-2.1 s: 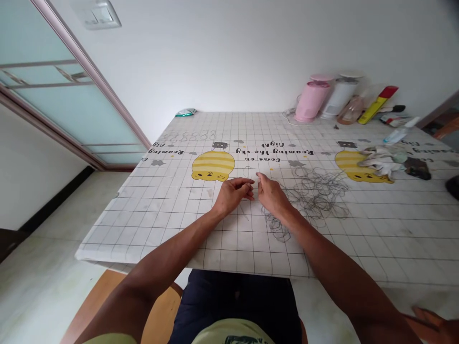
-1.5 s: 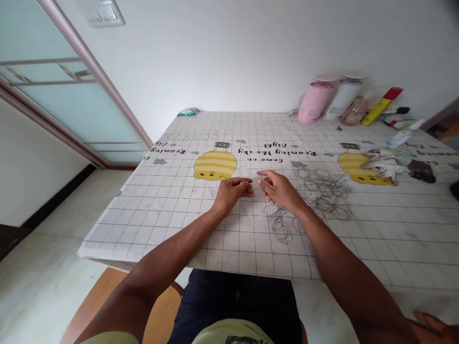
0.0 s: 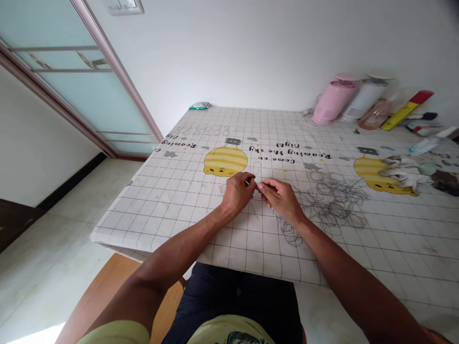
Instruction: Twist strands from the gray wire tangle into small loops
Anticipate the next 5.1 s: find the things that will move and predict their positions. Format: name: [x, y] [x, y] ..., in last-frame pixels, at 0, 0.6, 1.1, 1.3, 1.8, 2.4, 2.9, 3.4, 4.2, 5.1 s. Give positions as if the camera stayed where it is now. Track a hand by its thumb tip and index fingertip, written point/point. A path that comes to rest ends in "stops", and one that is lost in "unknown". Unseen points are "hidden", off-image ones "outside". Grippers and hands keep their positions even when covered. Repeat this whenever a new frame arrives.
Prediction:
small gray wire strand: [256, 183] [258, 181] [262, 178] [264, 179] [266, 180] [265, 177] [263, 176] [265, 178] [263, 179] [270, 179]
left hand: [253, 181]/[257, 181] [255, 182]/[257, 181] [257, 184]/[262, 185] [258, 185]/[263, 184] [261, 188]/[268, 187] [261, 184]/[264, 183] [259, 179]/[260, 179] [264, 186]/[267, 186] [259, 180]/[260, 182] [270, 185]/[273, 191]
right hand: [258, 184]/[258, 190] [260, 183]/[259, 185] [267, 179]/[262, 178] [268, 180]/[262, 182] [268, 184]/[268, 194] [269, 180]/[263, 184] [269, 180]/[263, 177] [269, 180]/[264, 182] [267, 178]/[267, 186] [277, 168]/[271, 170]

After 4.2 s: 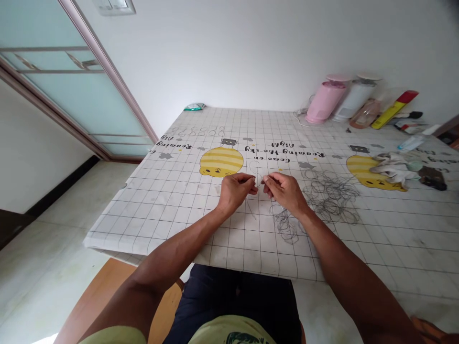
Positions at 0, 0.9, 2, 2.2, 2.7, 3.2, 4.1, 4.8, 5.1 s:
small gray wire strand: [260, 179] [266, 178] [231, 130] stops
small gray wire strand: hidden hidden hidden hidden hidden [276, 189] [258, 184] [257, 177] [254, 180]
left hand: [256, 180]/[257, 181] [267, 184]/[269, 190] [275, 213]/[267, 213] [272, 215]/[266, 215] [256, 179]/[254, 191] [229, 159]/[236, 165] [238, 196]/[255, 189] [256, 178]/[255, 188] [260, 185]/[258, 193]
right hand: [264, 177]/[264, 186] [273, 167]/[267, 170] [234, 128]/[234, 128] [234, 127]/[234, 129] [254, 131]/[256, 134] [277, 189]/[278, 195] [263, 185]/[263, 189] [263, 177]/[257, 173] [256, 175]/[251, 177]

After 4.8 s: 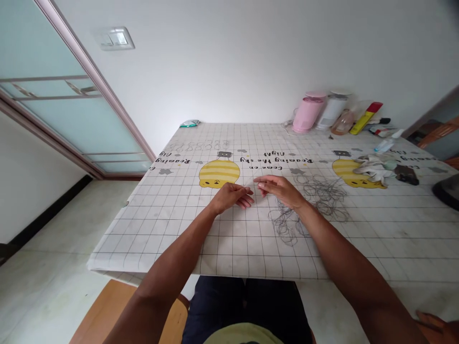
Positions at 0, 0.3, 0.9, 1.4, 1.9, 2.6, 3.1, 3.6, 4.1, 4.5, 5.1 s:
left hand: [253, 187]/[253, 195] [257, 193]/[256, 201] [250, 181]/[250, 186] [253, 185]/[252, 191] [256, 188]/[251, 178] [257, 189]/[253, 197] [258, 192]/[254, 196] [254, 181]/[252, 179] [255, 183]/[256, 187] [254, 191]/[254, 191] [245, 178]/[249, 183]
right hand: [260, 185]/[254, 182] [252, 184]/[249, 186] [256, 179]/[251, 179] [268, 172]/[263, 178] [274, 169]/[266, 172] [274, 170]/[267, 175] [276, 170]/[269, 176] [279, 168]/[270, 172] [275, 173]/[267, 181] [275, 184]/[269, 190] [273, 186]/[266, 191]

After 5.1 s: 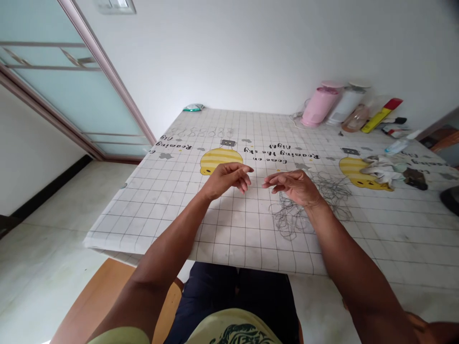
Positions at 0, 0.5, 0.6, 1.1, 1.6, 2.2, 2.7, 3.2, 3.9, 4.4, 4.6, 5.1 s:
small gray wire strand: [258, 179] [260, 167] [259, 168] [264, 175] [264, 176] [264, 178] [265, 178] [261, 177] [266, 178] [265, 176] [265, 175] [260, 175]
left hand: [250, 168]/[253, 173] [257, 168]/[260, 168] [254, 166]/[257, 167] [259, 170]/[260, 172] [260, 174]/[259, 177] [263, 175]/[260, 178] [261, 175]/[261, 174] [258, 172]/[256, 174] [266, 177]/[263, 180] [264, 176]/[262, 179] [260, 174]/[258, 177] [256, 175]/[255, 177]
right hand: [278, 179]/[271, 183] [272, 170]/[263, 172] [269, 170]/[260, 173] [264, 174]/[262, 170] [263, 178]/[258, 170] [264, 176]/[258, 166] [265, 174]/[259, 168] [265, 173]/[257, 166] [267, 178]/[259, 179] [267, 176]/[259, 175] [267, 173]/[263, 173] [264, 171]/[261, 183]

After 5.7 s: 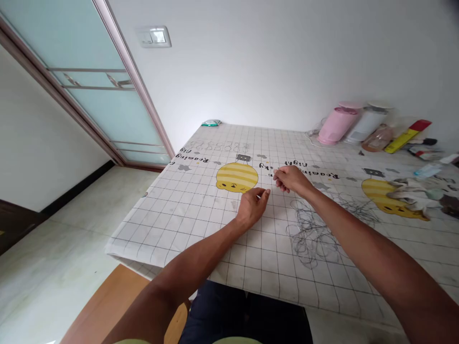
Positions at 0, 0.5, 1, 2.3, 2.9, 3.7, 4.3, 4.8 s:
small gray wire strand: [273, 178] [255, 150] [254, 148] [258, 150] stops
small gray wire strand: hidden hidden hidden [290, 193] [328, 173] [298, 187] [279, 198] [276, 198]
left hand: [271, 190]/[270, 198] [279, 200]/[278, 198] [278, 200]/[278, 200] [267, 195]/[270, 195] [267, 195]/[271, 197] [283, 199]/[281, 190] [281, 194]/[281, 195] [281, 200]/[279, 205]
right hand: [272, 172]/[274, 180] [255, 153]/[257, 157] [257, 154]/[260, 156] [296, 199]/[296, 202] [336, 175]/[333, 176] [305, 171]/[312, 175] [273, 196]/[277, 200] [275, 193]/[275, 197]

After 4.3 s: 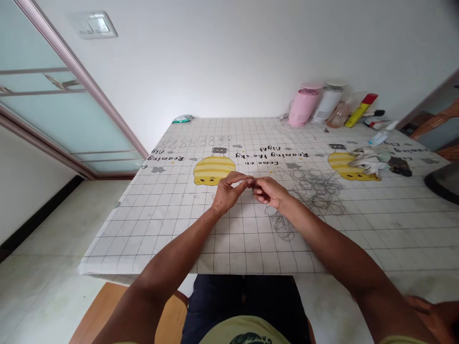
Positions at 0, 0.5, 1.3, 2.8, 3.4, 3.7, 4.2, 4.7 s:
small gray wire strand: [252, 183] [249, 184] [256, 184] [253, 177] [252, 186] [254, 197] [254, 208] [253, 185]
left hand: [252, 180]/[254, 180] [254, 185]/[254, 190] [264, 194]/[263, 197] [243, 173]/[246, 177] [246, 184]/[246, 189] [250, 197]/[248, 202] [255, 209]/[252, 212] [233, 167]/[246, 177]
right hand: [247, 182]/[252, 186] [247, 180]/[248, 183] [252, 173]/[252, 176] [261, 168]/[262, 171] [270, 169]/[265, 177] [270, 181]/[269, 194] [265, 198]/[269, 209] [270, 172]/[264, 179]

